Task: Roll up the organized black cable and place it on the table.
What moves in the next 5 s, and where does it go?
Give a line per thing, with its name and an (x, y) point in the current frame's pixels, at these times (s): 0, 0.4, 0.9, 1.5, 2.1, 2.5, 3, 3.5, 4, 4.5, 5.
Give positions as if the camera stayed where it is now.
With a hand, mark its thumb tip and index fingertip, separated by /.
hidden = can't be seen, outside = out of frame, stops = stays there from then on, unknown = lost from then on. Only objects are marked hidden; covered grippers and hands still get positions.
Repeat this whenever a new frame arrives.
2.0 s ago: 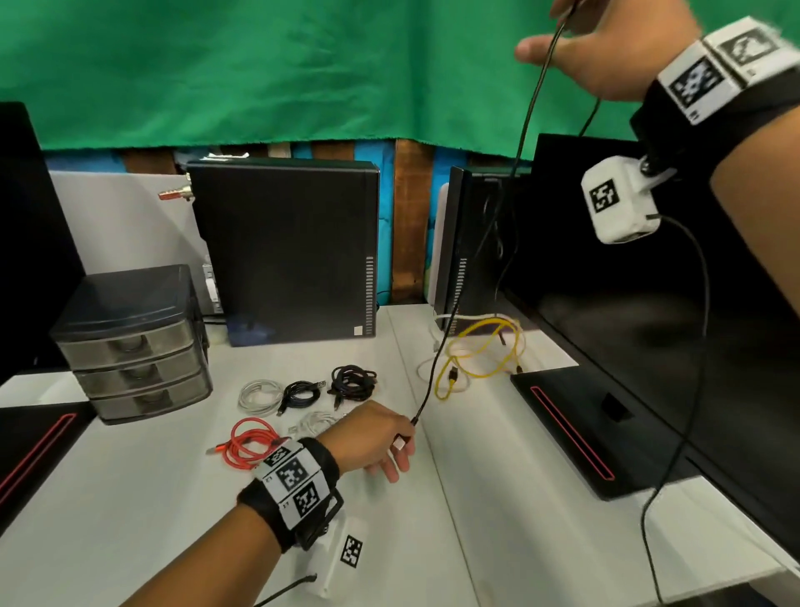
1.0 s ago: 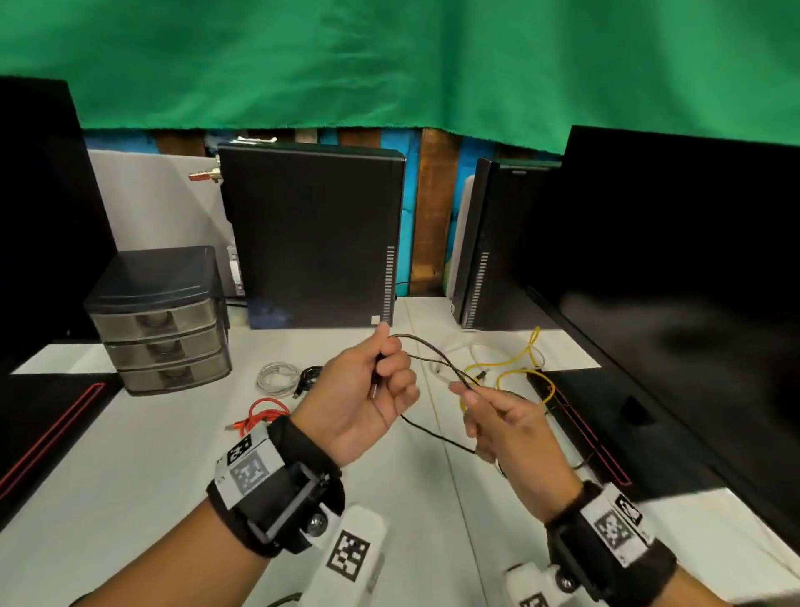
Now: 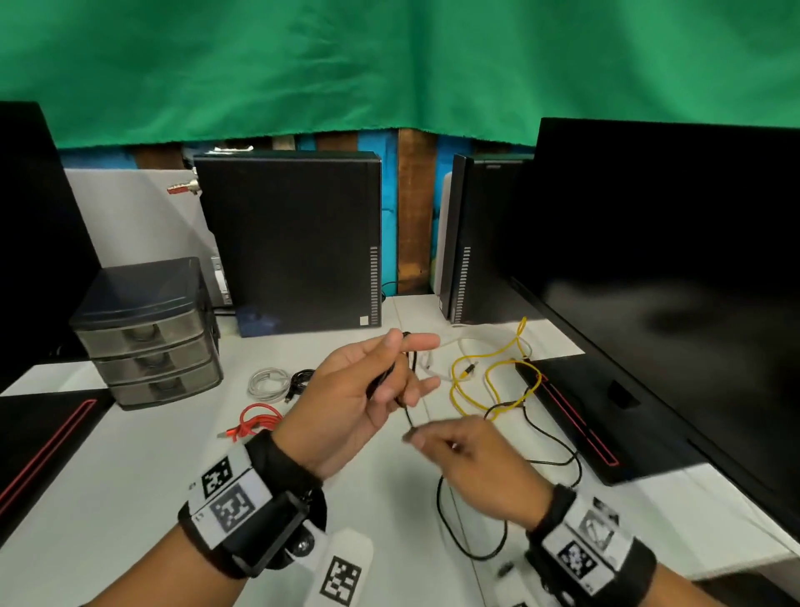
black USB cable: (419, 419) (399, 411) (372, 364) (410, 418) (407, 405) (399, 375) (370, 329) (368, 316) (399, 340) (369, 337) (388, 374)
left hand: (398, 335)/(439, 349) (398, 368)/(425, 398) (342, 306)/(388, 307) (422, 384)/(436, 441) (396, 368)/(409, 404) (387, 337)/(431, 377) (340, 295)/(383, 312) (326, 283)/(371, 300) (370, 311)/(414, 338) (339, 291)/(385, 305) (390, 348)/(397, 393)
right hand: (413, 435)/(403, 447) (404, 414)/(404, 437) (371, 414)/(354, 400) (436, 392)/(429, 403) (405, 408)/(394, 423) (441, 363)/(426, 353) (424, 297)/(434, 323) (443, 310)/(457, 330) (455, 294)/(449, 290) (420, 319)/(408, 310) (396, 375)/(390, 393)

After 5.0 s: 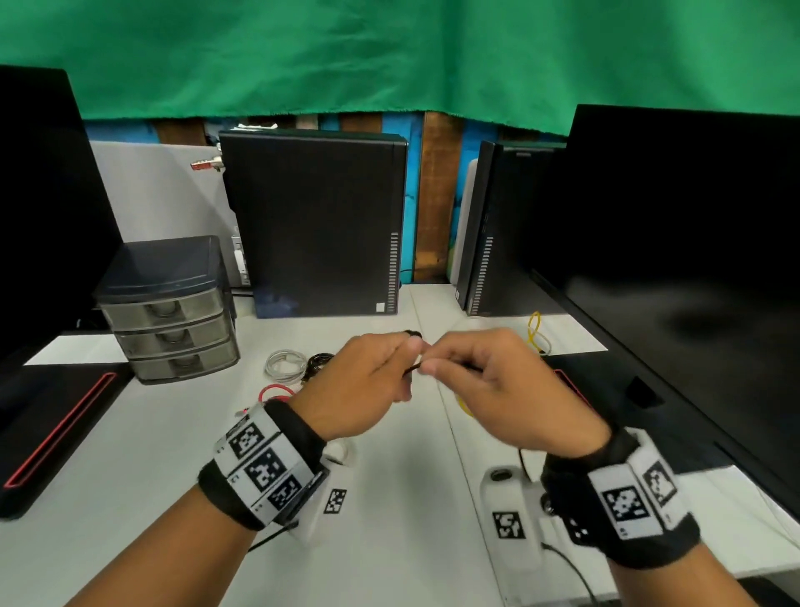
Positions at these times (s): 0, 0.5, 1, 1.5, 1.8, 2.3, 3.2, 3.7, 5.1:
black USB cable: (415, 360) (372, 300) (435, 376) (387, 377) (441, 380) (428, 399) (448, 380) (475, 398) (489, 413)
left hand: (418, 335)/(423, 380) (345, 266)/(396, 272) (431, 332)/(469, 378) (386, 311)/(408, 342) (432, 328)/(478, 386) (435, 356)/(436, 420) (418, 331)/(445, 363) (441, 363)/(468, 353) (462, 378)/(471, 361)
right hand: (425, 362)/(418, 379) (389, 400)/(369, 395) (473, 315)/(458, 320) (405, 409)/(402, 428) (473, 350)/(455, 360) (431, 423)/(435, 441) (465, 371)/(475, 358) (487, 367)/(473, 374) (483, 352)/(499, 391)

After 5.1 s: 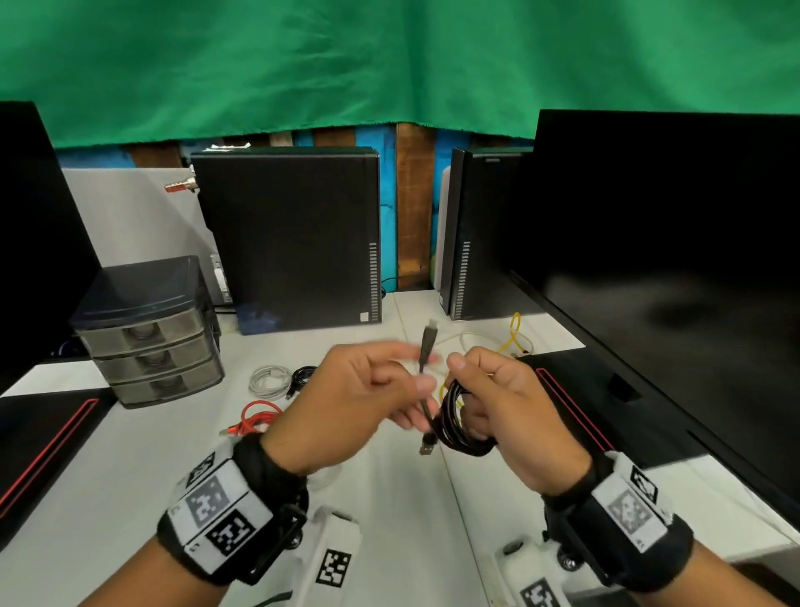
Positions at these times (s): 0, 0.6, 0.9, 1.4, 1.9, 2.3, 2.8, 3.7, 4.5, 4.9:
black USB cable: (459, 417) (464, 408) (463, 411) (432, 410) (436, 398) (436, 409) (429, 407) (435, 422) (436, 417) (443, 420)
left hand: (429, 384)/(439, 366) (422, 397)/(447, 400) (439, 394)/(468, 392) (416, 370)/(450, 358) (424, 368)/(444, 355) (433, 414)/(444, 372) (424, 410)/(437, 360) (421, 377)/(453, 389) (414, 376)/(433, 394) (409, 380)/(419, 406)
right hand: (452, 357)/(468, 394) (478, 346)/(464, 366) (476, 350)/(464, 366) (439, 364)/(456, 372) (455, 355)/(473, 374) (477, 344)/(481, 368) (443, 369)/(433, 367) (435, 378)/(428, 394) (432, 396)/(420, 373) (428, 390)/(426, 393)

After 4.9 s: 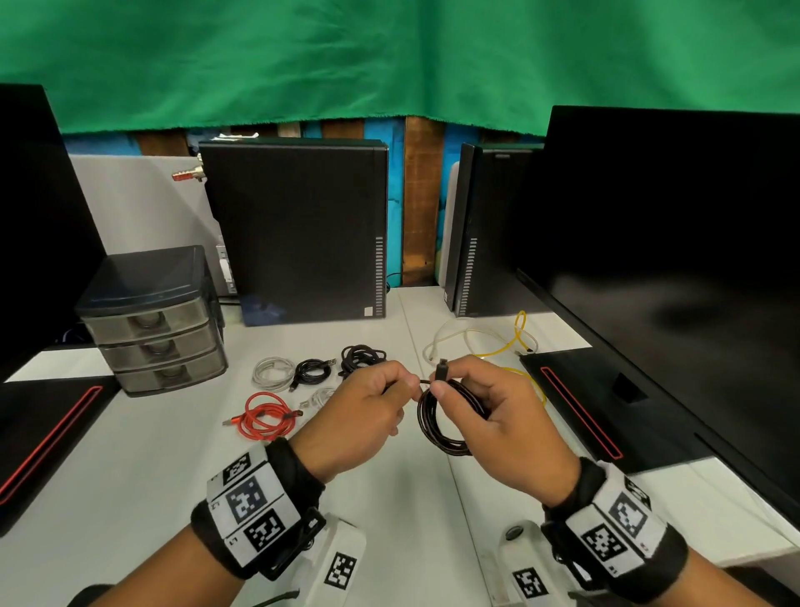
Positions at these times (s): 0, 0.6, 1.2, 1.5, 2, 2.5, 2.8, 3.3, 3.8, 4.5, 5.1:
black USB cable: (450, 415) (447, 403) (449, 398) (436, 409) (423, 422) (454, 424) (455, 427) (441, 460) (443, 450) (393, 445) (358, 409)
left hand: (416, 374)/(426, 401) (402, 366)/(415, 381) (414, 366)/(429, 371) (410, 361)/(426, 384) (411, 371)/(408, 393) (446, 401)/(456, 411) (464, 416)/(429, 397) (469, 457)/(462, 451) (438, 436)/(460, 423) (411, 432)/(390, 444) (350, 383)/(341, 370)
right hand: (436, 384)/(433, 388) (448, 377)/(449, 382) (455, 364)/(452, 361) (437, 380)/(438, 377) (436, 384)/(437, 392) (453, 381)/(456, 400) (457, 375)/(459, 393) (441, 395)/(436, 410) (446, 388)/(441, 406) (411, 435)/(415, 414) (387, 395)/(375, 386)

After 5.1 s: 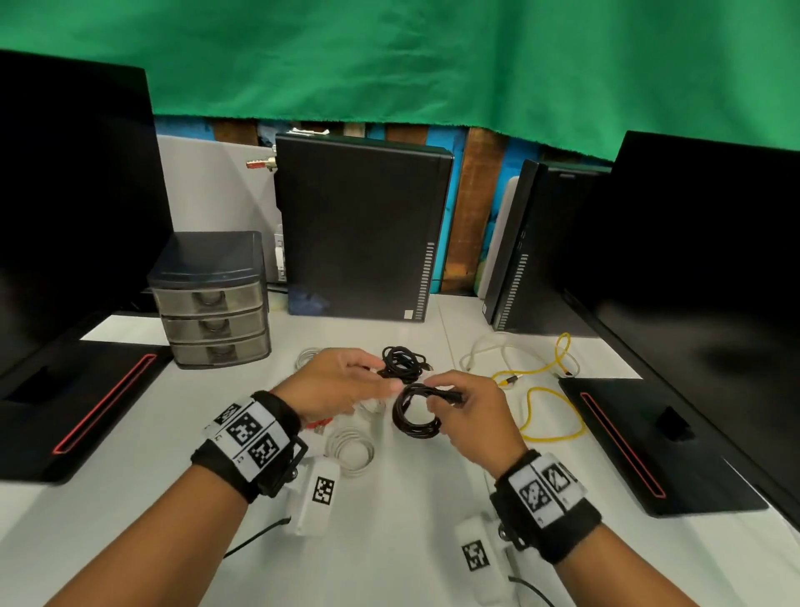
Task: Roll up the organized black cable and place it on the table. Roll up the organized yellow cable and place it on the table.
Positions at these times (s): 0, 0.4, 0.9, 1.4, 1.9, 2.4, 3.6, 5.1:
black USB cable: (419, 411) (400, 399) (424, 400) (464, 403) stops
yellow USB cable: (540, 393) (540, 393) (529, 402) (546, 394) (561, 371) (524, 393) (498, 388) (450, 419)
loose white cable: (502, 360) (502, 360) (502, 360) (502, 360) (529, 372) (520, 381) (543, 486) (543, 486)
left hand: (402, 384)/(391, 369) (372, 355)/(368, 354) (454, 413)/(451, 408) (534, 442)/(534, 417) (508, 428)/(503, 454) (509, 415)/(492, 440) (408, 291)/(433, 312) (448, 320)/(484, 335)
right hand: (431, 400)/(421, 389) (418, 402)/(427, 396) (526, 473)/(531, 461) (555, 396)/(558, 398) (632, 351)/(651, 340) (573, 369)/(573, 380) (496, 413)/(472, 423) (474, 479)/(448, 472)

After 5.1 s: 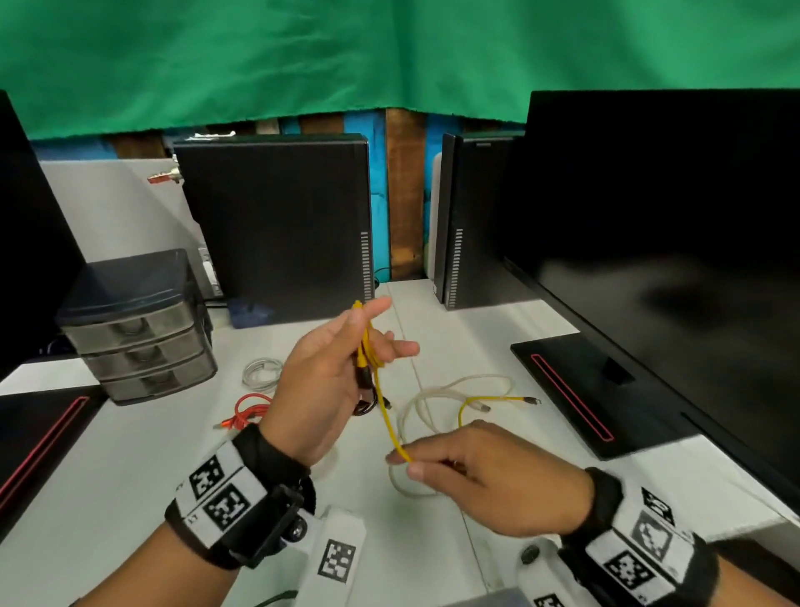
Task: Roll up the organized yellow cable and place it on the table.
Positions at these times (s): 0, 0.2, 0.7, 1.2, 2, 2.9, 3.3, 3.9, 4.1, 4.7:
yellow USB cable: (385, 407) (421, 400) (394, 345) (448, 394) (426, 409) (344, 342) (375, 360) (427, 390) (432, 384) (434, 400)
left hand: (359, 310)/(399, 318) (411, 365)/(429, 405) (361, 299)/(424, 315) (434, 379)/(434, 431) (378, 352)/(386, 395) (310, 302)/(326, 307) (421, 358)/(452, 399) (405, 340)/(420, 374) (403, 341)/(419, 345) (427, 396)/(415, 416)
right hand: (409, 463)/(387, 460) (439, 407)/(431, 425) (463, 378)/(443, 376) (461, 388)/(446, 394) (470, 364)/(449, 365) (426, 407)/(422, 394) (411, 426)/(396, 424) (436, 384)/(433, 363) (452, 371)/(439, 355) (458, 375)/(447, 360)

